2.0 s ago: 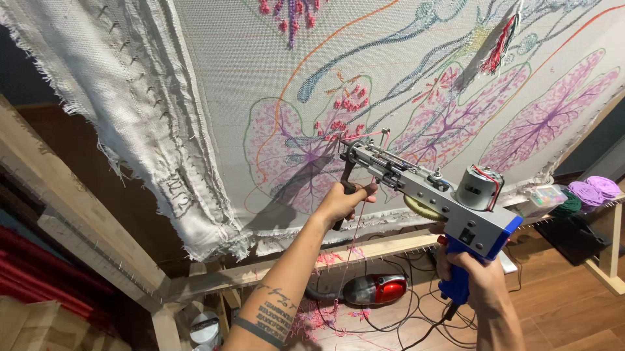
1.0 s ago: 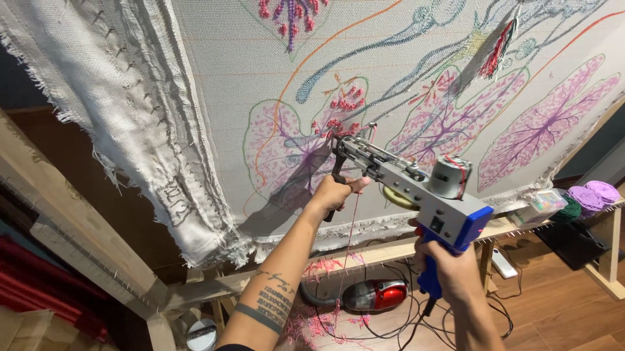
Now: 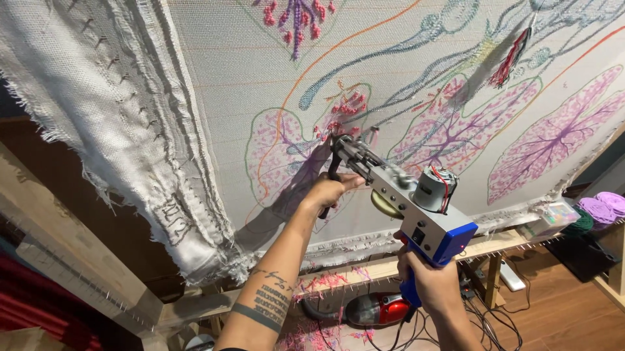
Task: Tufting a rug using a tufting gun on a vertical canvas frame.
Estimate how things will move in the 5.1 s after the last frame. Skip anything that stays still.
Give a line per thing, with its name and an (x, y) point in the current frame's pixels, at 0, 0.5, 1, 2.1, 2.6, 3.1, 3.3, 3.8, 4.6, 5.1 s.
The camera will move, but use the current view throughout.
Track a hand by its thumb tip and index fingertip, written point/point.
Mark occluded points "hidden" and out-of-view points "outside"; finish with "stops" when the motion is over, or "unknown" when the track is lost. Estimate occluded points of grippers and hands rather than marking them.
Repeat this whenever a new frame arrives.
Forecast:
silver and blue tufting gun: (407, 203) (440, 217) (494, 246) (506, 249) (497, 246) (486, 241) (476, 236) (455, 222) (414, 201) (424, 201)
left hand: (364, 181)/(358, 183) (377, 193)/(378, 191) (406, 222)/(411, 224) (396, 234)/(399, 235) (406, 230)/(408, 228) (401, 222)/(405, 226) (400, 219)/(398, 222) (388, 207)/(389, 208) (371, 183)/(370, 183) (372, 181)/(374, 181)
right hand: (406, 256)/(403, 237) (443, 279)/(436, 248) (512, 320)/(489, 281) (523, 327)/(490, 280) (514, 321)/(483, 284) (503, 313)/(475, 273) (490, 306)/(468, 278) (465, 291)/(443, 258) (417, 254)/(411, 237) (428, 255)/(420, 235)

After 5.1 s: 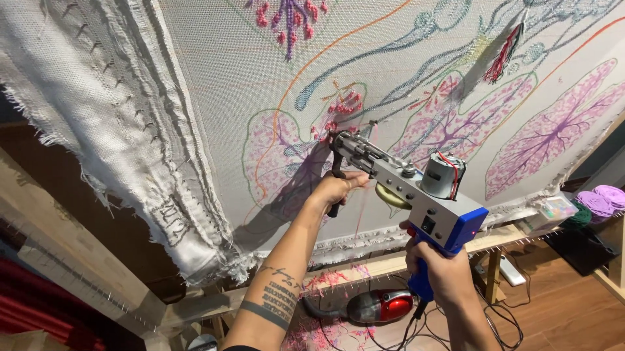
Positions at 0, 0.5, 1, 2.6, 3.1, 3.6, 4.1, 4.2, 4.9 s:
silver and blue tufting gun: (413, 197) (476, 228) (527, 239) hidden hidden (319, 304) (323, 301) (324, 297) (321, 284)
left hand: (363, 179)/(366, 179) (398, 221)/(405, 210) (417, 202)/(420, 208) unknown
right hand: (418, 249)/(410, 230) (498, 302)/(486, 272) (546, 319)/(503, 265) (341, 170)/(342, 171) (336, 161)/(338, 164) (331, 180)/(337, 188) (341, 191)/(348, 156) (340, 193)/(348, 155) (355, 190)/(357, 168)

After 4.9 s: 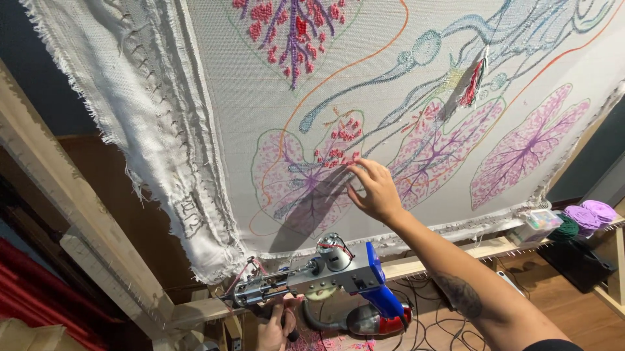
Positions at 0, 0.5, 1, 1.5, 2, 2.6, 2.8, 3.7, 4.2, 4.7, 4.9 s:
silver and blue tufting gun: (322, 280) (327, 274) (327, 273) (330, 272) (330, 270) (332, 271) stops
right hand: (348, 186)/(349, 166) (336, 155)/(339, 155) (340, 160)/(344, 162) (337, 152)/(340, 153) (344, 164)/(349, 164) (340, 158)/(343, 160) (345, 163)/(348, 164) (338, 158)/(341, 157) (344, 169)/(348, 169) (337, 157)/(340, 156) (341, 159)/(344, 160)

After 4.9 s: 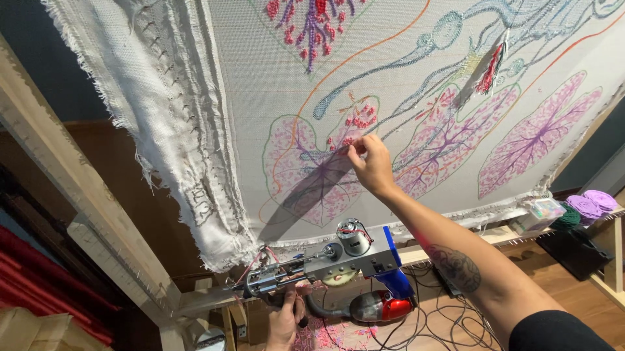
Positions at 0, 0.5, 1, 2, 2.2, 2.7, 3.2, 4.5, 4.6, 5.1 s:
silver and blue tufting gun: (340, 266) (336, 264) (340, 266) (339, 268) (341, 263) (384, 248) (413, 240) (450, 235) (450, 233) (433, 210)
left hand: (289, 290)/(310, 293) (288, 290)/(303, 301) (290, 290)/(312, 295) (291, 293)/(304, 307) (292, 290)/(309, 292) (316, 266)/(322, 265) (341, 258)/(350, 253) (360, 266)/(365, 266) (373, 258)/(370, 260) (363, 232)/(365, 231)
right hand: (351, 149)/(354, 150) (354, 158)/(356, 165) (356, 162)/(352, 159) (375, 213)/(364, 232) (415, 241)/(372, 255) (408, 274)/(409, 271) (436, 268)/(434, 270) (486, 270)/(453, 264) (484, 268)/(452, 259) (464, 241)/(453, 245)

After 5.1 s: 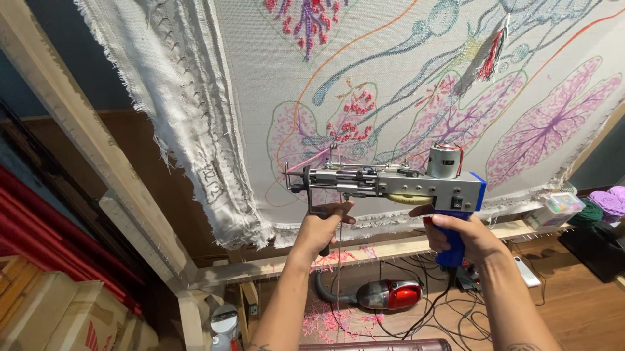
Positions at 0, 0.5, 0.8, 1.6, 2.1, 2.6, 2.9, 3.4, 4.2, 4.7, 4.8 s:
silver and blue tufting gun: (412, 188) (420, 185) (420, 189) (448, 185) (438, 185) (436, 183) (433, 182) (412, 174) (384, 163) (405, 162) (415, 165)
left hand: (347, 208)/(351, 208) (357, 198)/(358, 205) (362, 199)/(362, 208) (379, 168)/(381, 175) (374, 169)/(374, 184) (372, 167)/(372, 184) (370, 168)/(371, 180) (362, 162)/(361, 170) (354, 158)/(355, 156) (365, 152)/(366, 156) (367, 154)/(371, 159)
right hand: (437, 216)/(429, 220) (440, 216)/(433, 223) (433, 224)/(444, 242) (458, 238)/(450, 211) (446, 237)/(438, 209) (444, 234)/(438, 206) (441, 235)/(435, 208) (413, 220)/(412, 194) (383, 198)/(380, 185) (409, 207)/(406, 183) (421, 212)/(415, 182)

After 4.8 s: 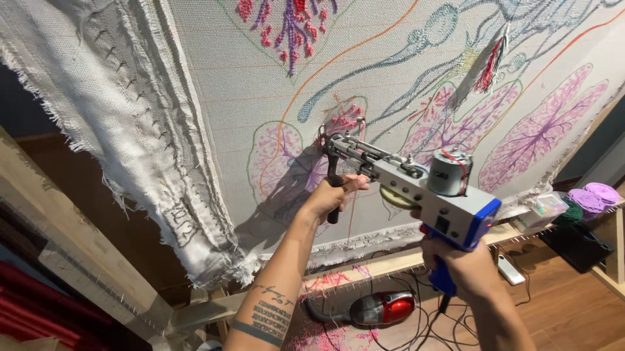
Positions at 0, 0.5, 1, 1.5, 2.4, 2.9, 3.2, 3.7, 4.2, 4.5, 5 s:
silver and blue tufting gun: (418, 193) (453, 206) (460, 206) (443, 209) (392, 189) (391, 184) (401, 185) (458, 201) (467, 206) (450, 206) (444, 202)
left hand: (361, 180)/(364, 182) (380, 200)/(383, 203) (380, 204)/(378, 211) (379, 211)/(374, 214) (357, 183)/(351, 189) (353, 174)/(352, 176) (359, 176)/(359, 175) (378, 193)/(385, 195) (380, 204)/(381, 211) (378, 213)/(372, 219) (378, 211)/(369, 214)
right hand: (430, 252)/(421, 215) (467, 274)/(456, 237) (470, 275)/(456, 233) (456, 273)/(444, 244) (399, 245)/(393, 224) (395, 235)/(392, 216) (406, 236)/(402, 214) (473, 265)/(453, 228) (479, 272)/(461, 233) (467, 270)/(446, 236) (461, 266)/(440, 234)

